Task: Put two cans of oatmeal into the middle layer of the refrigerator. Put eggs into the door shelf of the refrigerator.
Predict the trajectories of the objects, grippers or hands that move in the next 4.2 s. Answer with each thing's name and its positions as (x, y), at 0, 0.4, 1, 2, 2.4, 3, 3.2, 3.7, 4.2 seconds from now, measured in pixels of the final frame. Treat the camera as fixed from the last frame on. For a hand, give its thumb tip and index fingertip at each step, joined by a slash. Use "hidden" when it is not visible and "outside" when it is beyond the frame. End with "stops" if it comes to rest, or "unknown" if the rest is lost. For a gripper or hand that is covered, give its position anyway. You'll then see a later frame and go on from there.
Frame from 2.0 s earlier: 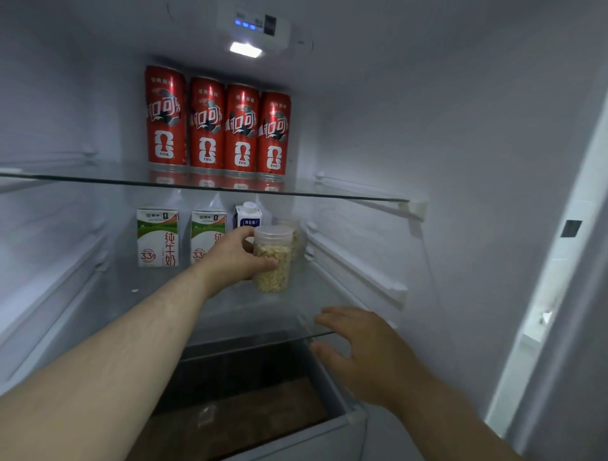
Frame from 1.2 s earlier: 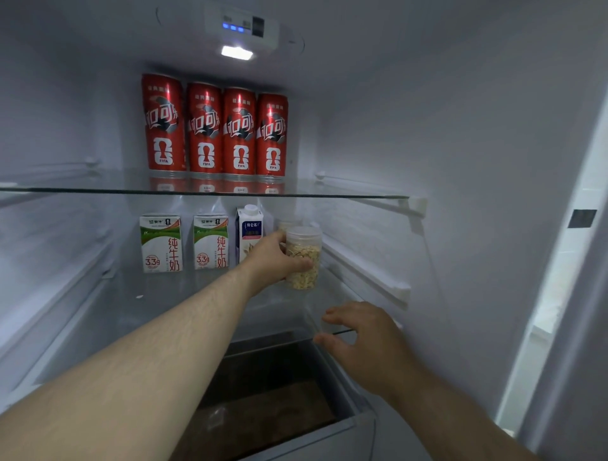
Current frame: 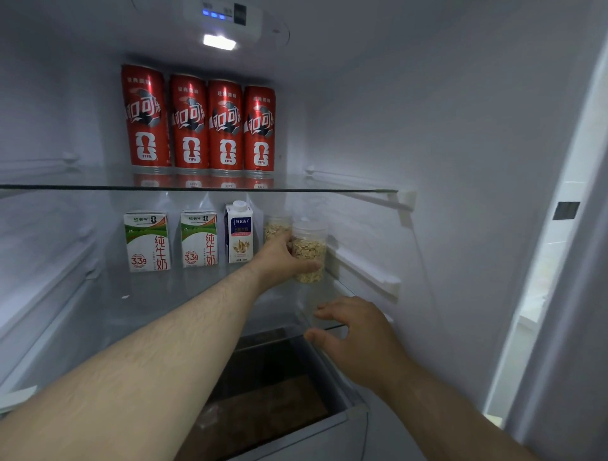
left hand: (321, 264)/(310, 240) (269, 297)/(262, 274) (245, 343)/(227, 317) (244, 393)/(228, 360) outside/(271, 417) outside outside unknown
right hand: (304, 331)/(310, 303) (303, 331)/(311, 304) (305, 330)/(313, 308) (319, 397)/(301, 345) outside/(380, 426) outside outside unknown

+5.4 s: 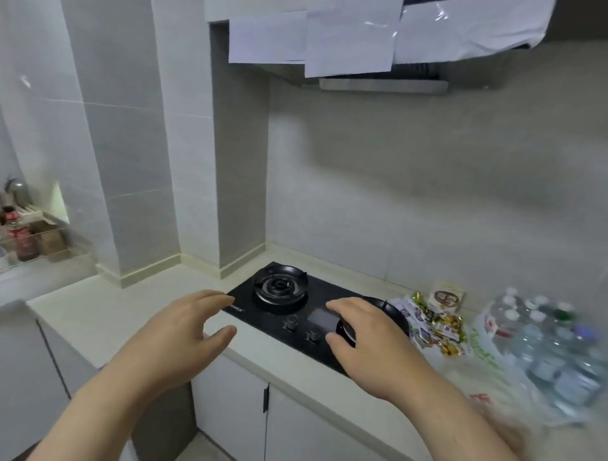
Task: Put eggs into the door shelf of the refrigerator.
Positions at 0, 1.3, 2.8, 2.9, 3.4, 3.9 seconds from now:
clear plastic egg carton: hidden (534, 437) (500, 443) (500, 442) (492, 389) (454, 335)
brown egg: hidden (553, 438) hidden hidden (507, 380) (462, 324)
brown egg: hidden (523, 423) (493, 419) (493, 418) (481, 366) (441, 318)
brown egg: hidden (521, 441) (486, 449) (486, 449) (476, 393) (445, 346)
left hand: (236, 319)/(239, 286) (475, 414)/(467, 400) (482, 423)/(485, 424) (483, 422)/(485, 422) (461, 370)/(473, 369) (437, 330)/(433, 326)
right hand: (328, 327)/(323, 296) (555, 452)/(538, 417) (506, 429)/(523, 440) (509, 428)/(522, 439) (503, 368)/(518, 369) (464, 319)/(467, 314)

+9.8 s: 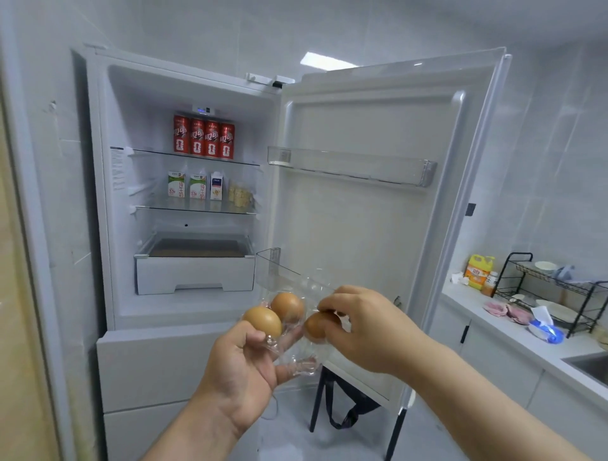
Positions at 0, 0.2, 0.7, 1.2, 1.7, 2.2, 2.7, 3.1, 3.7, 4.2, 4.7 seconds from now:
clear plastic egg carton: (293, 333) (310, 335) (331, 345) (299, 285) (236, 231) (234, 206) (255, 197) (264, 198) (264, 198) (256, 191) (253, 192)
brown egg: (321, 326) (334, 331) (362, 323) (333, 258) (266, 211) (268, 169) (291, 129) (296, 147) (293, 158) (288, 156) (288, 156)
brown egg: (288, 307) (301, 310) (325, 317) (290, 261) (227, 210) (230, 187) (253, 179) (262, 181) (263, 182) (253, 174) (260, 180)
brown egg: (261, 323) (273, 328) (294, 335) (263, 277) (210, 220) (216, 193) (240, 184) (250, 184) (253, 186) (246, 179) (243, 178)
left hand: (269, 338)/(293, 305) (283, 345)/(305, 306) (310, 352)/(319, 313) (274, 288)/(271, 287) (219, 223)/(220, 225) (220, 194)/(224, 197) (238, 179)/(254, 176) (242, 181)/(274, 190) (243, 181)/(276, 191) (245, 178)/(262, 177) (238, 177)/(268, 181)
right hand: (317, 317)/(321, 321) (327, 328)/(338, 328) (364, 326)/(345, 304) (335, 266)/(327, 241) (271, 215)/(267, 198) (275, 175)/(269, 158) (297, 132)/(297, 118) (299, 148)/(299, 140) (297, 159)/(294, 153) (285, 129)/(285, 129) (274, 183)/(267, 178)

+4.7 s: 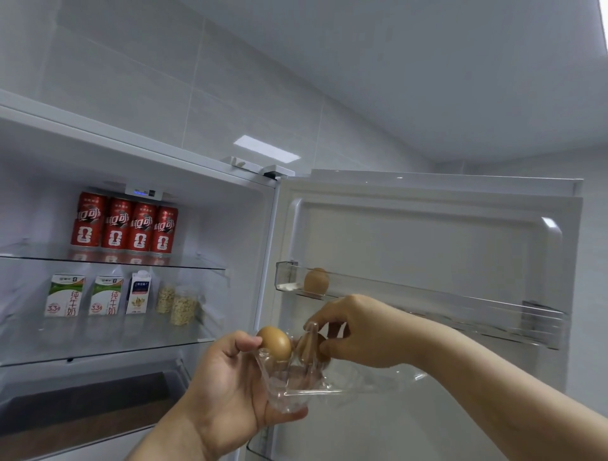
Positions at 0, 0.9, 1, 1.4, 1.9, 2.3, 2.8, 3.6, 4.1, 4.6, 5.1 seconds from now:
clear plastic egg carton: (299, 375) (314, 388) (314, 385) (310, 370) (323, 374) (322, 375) (324, 375) (345, 403) (343, 387) stops
brown egg: (313, 349) (329, 354) (330, 351) (351, 267) (355, 278) (353, 288) stops
brown egg: (274, 344) (291, 353) (291, 352) (290, 344) (300, 343) (299, 344) (301, 346) (313, 357) (332, 308) (350, 252) (339, 272)
left hand: (272, 351)/(314, 342) (285, 357)/(329, 357) (286, 355)/(324, 353) (286, 343)/(327, 348) (297, 347)/(336, 345) (295, 346)/(333, 348) (299, 347)/(337, 345) (301, 360)/(349, 361) (308, 356)/(341, 353) (310, 360)/(347, 357) (307, 365)/(354, 360)
right hand: (319, 341)/(301, 329) (335, 364)/(320, 337) (336, 362)/(320, 333) (354, 279)/(345, 251) (355, 285)/(347, 269) (355, 299)/(347, 280) (355, 273)/(346, 256) (314, 358)/(293, 335) (334, 323)/(330, 286) (355, 264)/(347, 239) (352, 277)/(334, 257)

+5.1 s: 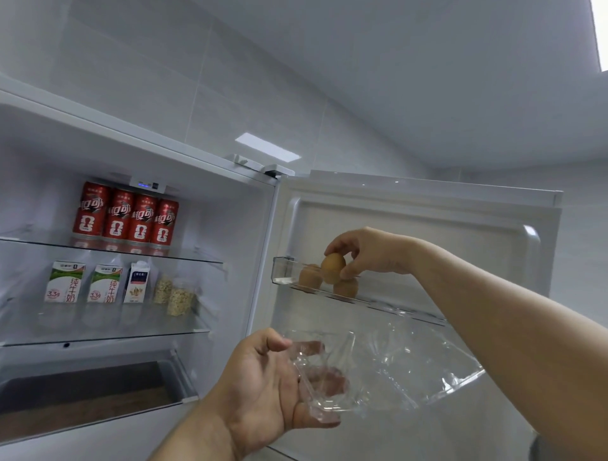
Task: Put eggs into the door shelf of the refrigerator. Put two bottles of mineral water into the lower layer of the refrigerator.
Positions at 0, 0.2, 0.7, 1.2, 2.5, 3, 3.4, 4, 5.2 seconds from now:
clear plastic egg carton: (331, 373) (329, 371) (323, 364) (321, 361) (339, 398) outside outside outside outside
brown egg: (333, 268) (326, 276) (325, 283) stops
left hand: (298, 350)/(342, 349) (298, 349)/(341, 348) (291, 344)/(335, 343) (292, 341)/(335, 339) (290, 369)/(322, 367) outside outside outside outside
right hand: (344, 274)/(328, 255) (338, 281)/(321, 262) (332, 292)/(317, 272) (331, 290)/(314, 271) (420, 323)/(401, 312) outside/(539, 421) outside unknown

